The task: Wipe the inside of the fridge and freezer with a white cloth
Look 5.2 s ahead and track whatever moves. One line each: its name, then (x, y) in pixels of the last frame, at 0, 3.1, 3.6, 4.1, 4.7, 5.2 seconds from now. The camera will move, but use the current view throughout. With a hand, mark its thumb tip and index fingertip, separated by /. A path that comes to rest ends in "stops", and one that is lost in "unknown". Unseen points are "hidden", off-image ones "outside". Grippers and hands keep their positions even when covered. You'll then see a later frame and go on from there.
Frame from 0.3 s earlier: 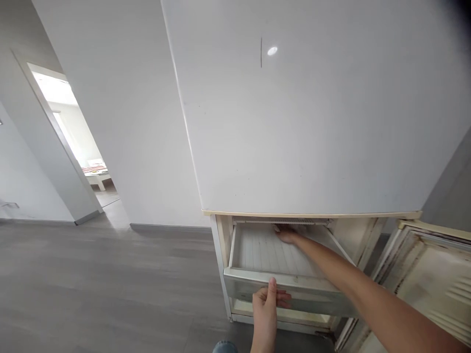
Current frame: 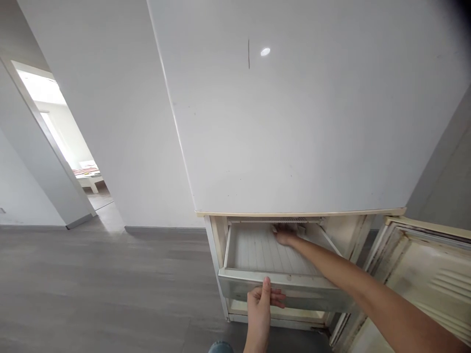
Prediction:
white cloth: (290, 229) (270, 255) (249, 261) (322, 269) (328, 244) (300, 270)
right hand: (274, 232)/(274, 226) (275, 276)/(269, 268) (254, 280)/(257, 288) (298, 269)/(302, 271) (320, 229)/(315, 231) (293, 282)/(295, 289)

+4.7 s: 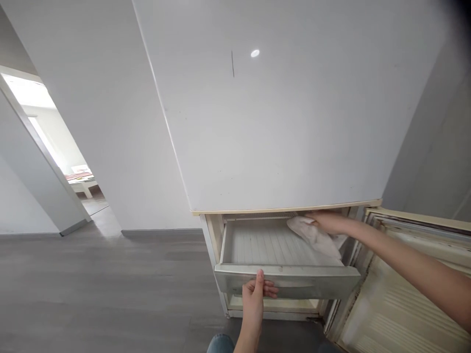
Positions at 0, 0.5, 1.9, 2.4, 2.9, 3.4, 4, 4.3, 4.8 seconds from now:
white cloth: (316, 236) (291, 261) (318, 250) (324, 254) (285, 266) (247, 268) (340, 270) (342, 271) (324, 240)
clear plastic freezer drawer: (281, 263) (275, 262) (279, 262) (277, 262) (278, 261) (279, 260) (277, 261) (275, 260) (271, 250)
left hand: (260, 269)/(274, 286) (260, 268)/(275, 286) (262, 269)/(273, 284) (265, 276)/(267, 285) (276, 290)/(274, 280) (258, 288)/(257, 276) (238, 308)/(237, 283) (241, 300)/(238, 278) (240, 269)/(241, 249)
right hand: (309, 223)/(305, 225) (284, 273)/(287, 279) (322, 229)/(324, 240) (332, 272)/(330, 258) (273, 282)/(264, 257) (247, 293)/(230, 266) (338, 299)/(335, 276) (330, 296)/(336, 278) (315, 260)/(316, 241)

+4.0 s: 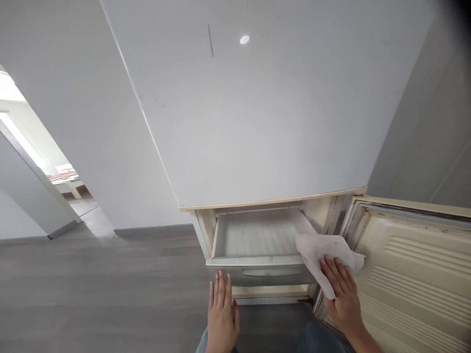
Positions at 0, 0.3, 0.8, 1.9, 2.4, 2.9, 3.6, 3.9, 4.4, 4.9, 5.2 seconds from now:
white cloth: (327, 258) (329, 258) (313, 229) (300, 220) (275, 236) (253, 237) (229, 238) (249, 236) (286, 236) (303, 235) (281, 240)
clear plastic freezer drawer: (268, 253) (266, 251) (262, 242) (262, 228) stops
left hand: (231, 300)/(229, 277) (234, 292)/(230, 272) (233, 263)/(233, 243) (211, 239)/(195, 231) (211, 239)/(197, 231) (210, 239)/(197, 232) (210, 240)/(201, 234) stops
right hand: (325, 285)/(322, 264) (318, 282)/(323, 265) (305, 249)/(305, 231) (294, 237)/(294, 221) (286, 243)/(285, 231) unknown

